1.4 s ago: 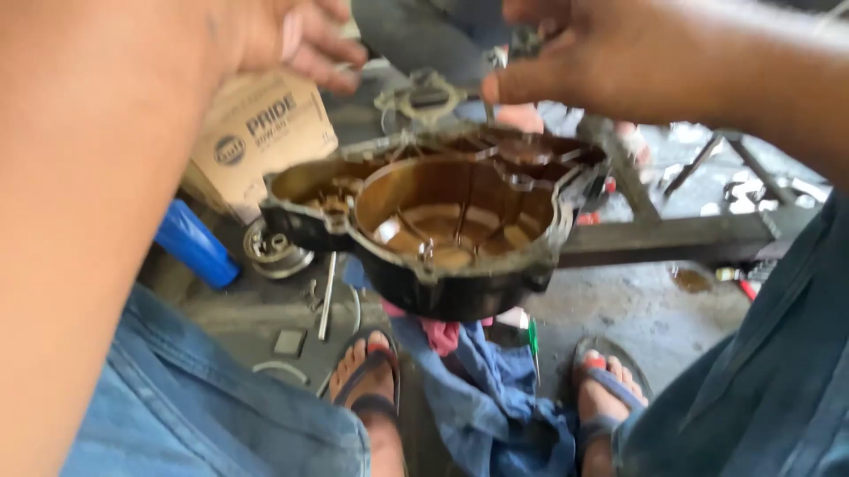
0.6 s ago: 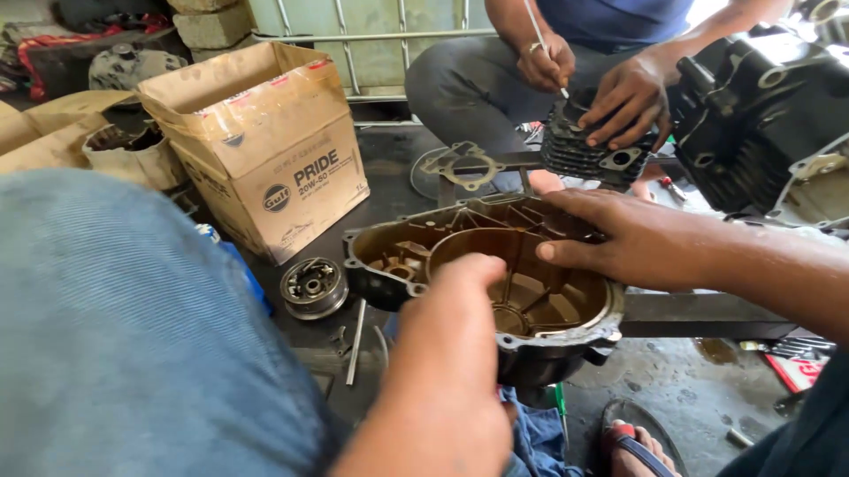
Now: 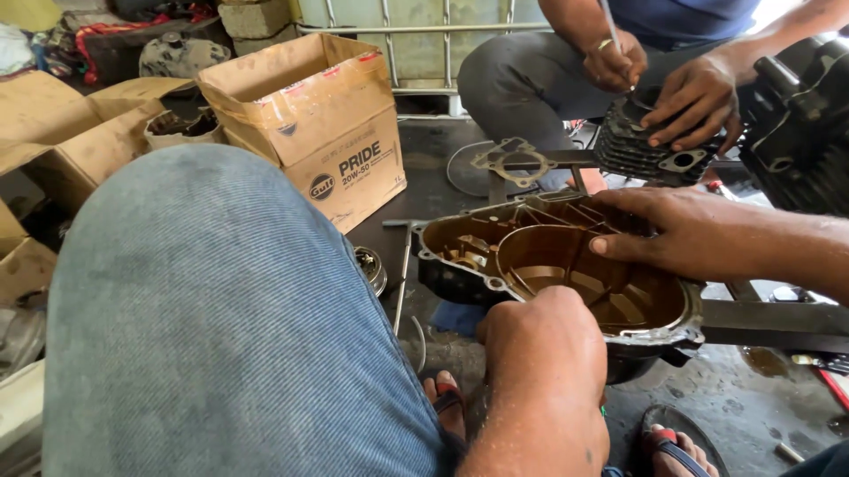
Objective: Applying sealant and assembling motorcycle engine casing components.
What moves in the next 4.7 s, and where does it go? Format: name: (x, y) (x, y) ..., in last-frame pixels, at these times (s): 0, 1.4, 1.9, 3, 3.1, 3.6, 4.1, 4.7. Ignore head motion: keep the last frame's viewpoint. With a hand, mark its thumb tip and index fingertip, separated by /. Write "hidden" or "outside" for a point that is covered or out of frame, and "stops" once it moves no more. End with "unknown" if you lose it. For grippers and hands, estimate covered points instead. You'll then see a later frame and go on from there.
black engine side cover with brown interior: (564, 272) (535, 282) (532, 293) (535, 285) (531, 276) (541, 284) (543, 283) (550, 289)
left hand: (542, 318)/(547, 328) (496, 310)/(507, 308) (496, 280)/(493, 277) (436, 263)/(439, 258) (427, 267)/(430, 263) (489, 276)/(485, 270) (489, 269)/(488, 265) (495, 279)/(487, 275)
right hand: (587, 252)/(592, 208) (601, 411)/(547, 359) (598, 330)/(611, 304) (622, 280)/(625, 278) (637, 255)/(632, 253) (782, 103)/(695, 146) (791, 107)/(693, 149) (728, 96)/(662, 127)

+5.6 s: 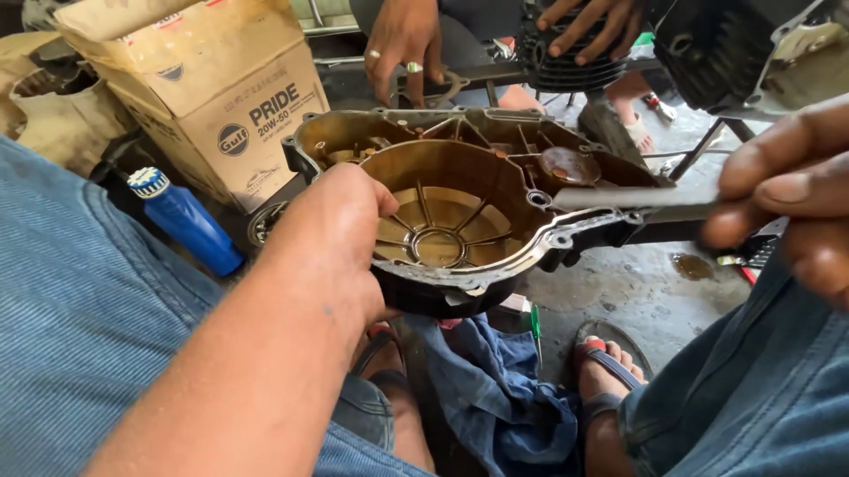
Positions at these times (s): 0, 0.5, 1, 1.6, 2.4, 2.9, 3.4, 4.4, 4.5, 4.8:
black engine side cover with brown interior: (462, 205) (472, 191) (466, 195) (459, 200) (475, 185) (464, 221) (507, 180) (484, 182) (488, 183) (454, 182)
flat metal scraper blade: (677, 197) (698, 146) (688, 143) (662, 136) (704, 136) (670, 151) (727, 142) (647, 332) (663, 342) (510, 182)
left hand: (397, 188)/(416, 193) (419, 238)/(417, 219) (483, 210)/(479, 188) (567, 209)/(558, 182) (473, 354)/(489, 311) (475, 373)/(485, 355) outside/(450, 444) (446, 272)/(444, 234) (430, 273)/(437, 232) (325, 142)/(346, 147)
right hand: (770, 184)/(752, 176) (766, 90)/(719, 132) (707, 105)/(674, 138) (650, 144)/(641, 160) (652, 174)/(655, 191) (663, 196)/(658, 213) (669, 206)/(671, 211) (703, 276)/(591, 270) (713, 280)/(584, 288) (533, 278)/(504, 209)

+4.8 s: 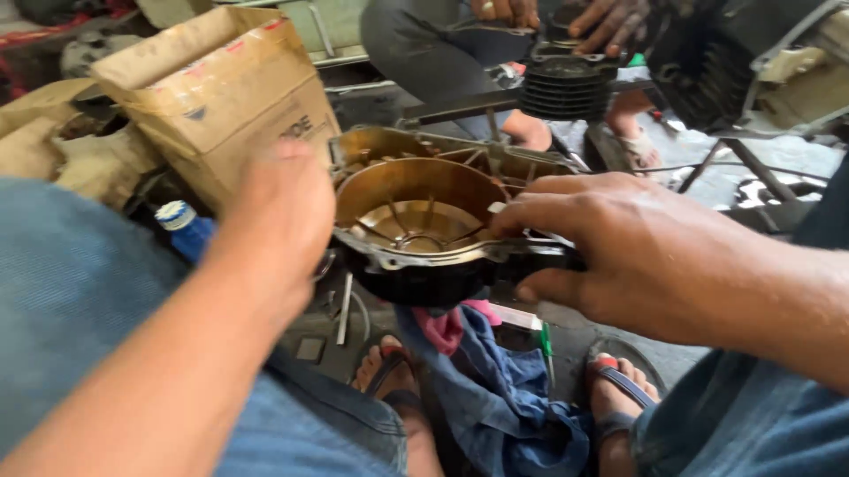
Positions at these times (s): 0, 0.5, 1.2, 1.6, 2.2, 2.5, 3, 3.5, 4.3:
black engine side cover with brown interior: (451, 209) (471, 192) (556, 257) (533, 284) (577, 261) (565, 256) (571, 241) (560, 245) (578, 249)
flat metal scraper blade: (501, 209) (486, 235) (541, 329) (531, 280) (461, 312) (460, 310) (449, 321) hidden hidden
left hand: (333, 175)/(352, 179) (367, 174)/(370, 147) (448, 211)/(475, 178) (450, 223)/(476, 201) (437, 194)/(470, 192) (425, 197)/(455, 196) (417, 222)/(439, 197) (410, 233)/(427, 203) (415, 248)/(431, 213)
right hand: (525, 297)/(497, 234) (499, 309)/(495, 271) (505, 390)/(521, 352) (486, 310)/(480, 272) (478, 347)/(475, 325) (486, 350)/(464, 310) (473, 346)/(452, 326) (467, 362)/(478, 369) (485, 362)/(499, 376)

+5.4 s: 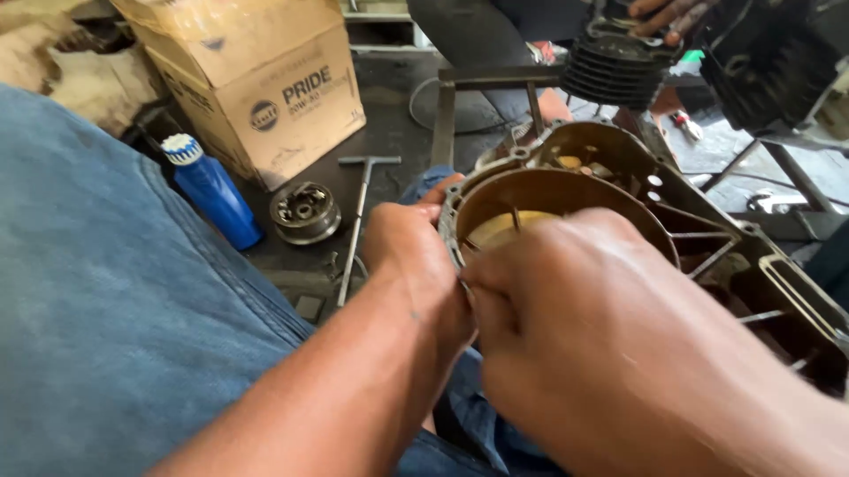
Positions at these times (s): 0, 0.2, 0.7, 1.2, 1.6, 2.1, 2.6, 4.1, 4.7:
black engine side cover with brown interior: (624, 232) (629, 226) (634, 223) (631, 225) (613, 230) (605, 241) (627, 237) (636, 242) (638, 245)
flat metal scraper blade: hidden hidden hidden hidden hidden (486, 226) (454, 220) (462, 235) (446, 227)
left hand: (437, 216)/(463, 184) (434, 210)/(457, 183) (437, 193)/(457, 178) (439, 225)/(455, 229) (432, 212)/(456, 193) (431, 209)/(459, 170) (427, 199)/(458, 176) (425, 197)/(466, 175) (421, 210)/(437, 207)
right hand: (502, 306)/(515, 317) (520, 306)/(546, 318) (501, 295)/(514, 317) (496, 290)/(499, 309) (475, 282)/(481, 287) (496, 238)/(485, 228) (484, 229)/(500, 251) (490, 253)/(507, 282) (465, 254)/(512, 261)

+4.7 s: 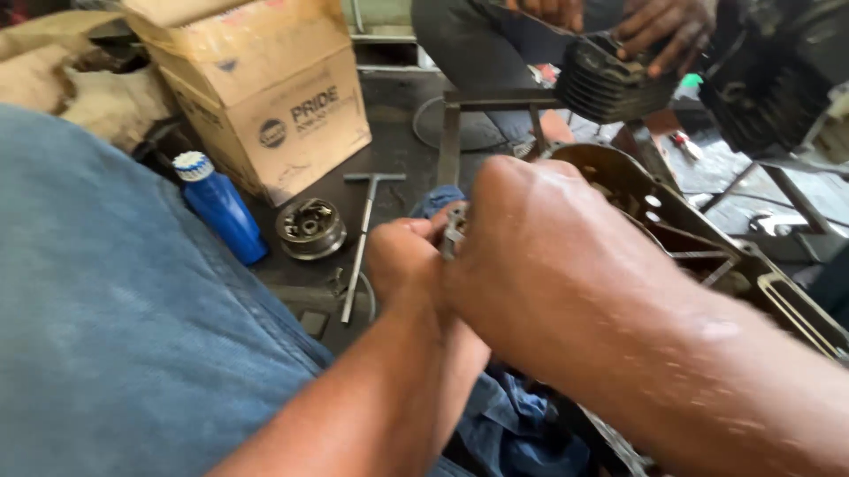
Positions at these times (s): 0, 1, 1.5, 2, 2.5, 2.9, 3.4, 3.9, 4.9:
black engine side cover with brown interior: (643, 258) (622, 303) (611, 295) (611, 294) (616, 291) (619, 297) (630, 294) (612, 273) (628, 270)
flat metal scraper blade: (455, 238) (466, 191) (461, 217) (457, 241) (446, 211) (459, 218) (494, 189) (509, 335) hidden
left hand: (429, 222)/(444, 218) (407, 203)/(438, 197) (393, 201)/(433, 196) (394, 195)/(434, 176) (390, 201)/(423, 202) (408, 205)/(462, 187) (421, 205)/(457, 184) (435, 214)/(457, 197) (431, 233)/(449, 190)
right hand: (474, 265)/(520, 273) (469, 192)/(466, 191) unknown

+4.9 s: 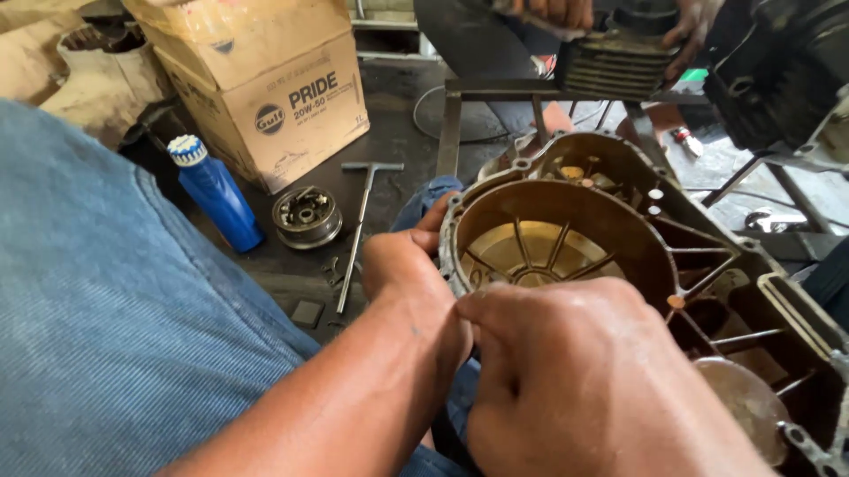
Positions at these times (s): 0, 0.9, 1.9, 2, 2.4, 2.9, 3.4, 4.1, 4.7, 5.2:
black engine side cover with brown interior: (630, 272) (595, 243) (578, 228) (580, 230) (579, 223) (583, 244) (596, 257) (615, 266) (621, 271) (618, 260)
flat metal scraper blade: hidden (481, 310) (489, 307) (496, 318) (472, 298) (491, 258) (498, 317) (461, 301) (478, 313) (460, 278)
left hand: (433, 231)/(452, 188) (425, 225)/(453, 186) (421, 217)/(457, 178) (417, 218)/(453, 178) (426, 220)/(452, 183) (414, 221)/(451, 179) (417, 221)/(454, 185) (421, 236)/(449, 194) (426, 238)/(449, 191) (397, 241)/(423, 199)
right hand: (509, 365)/(469, 323) (509, 317)/(575, 366) (515, 298)/(593, 304) (509, 311)/(585, 315) (483, 293)/(560, 291) (559, 334)/(522, 261) (551, 350)/(503, 308) (523, 368)/(478, 315) (537, 383)/(487, 342) (513, 333)/(473, 305)

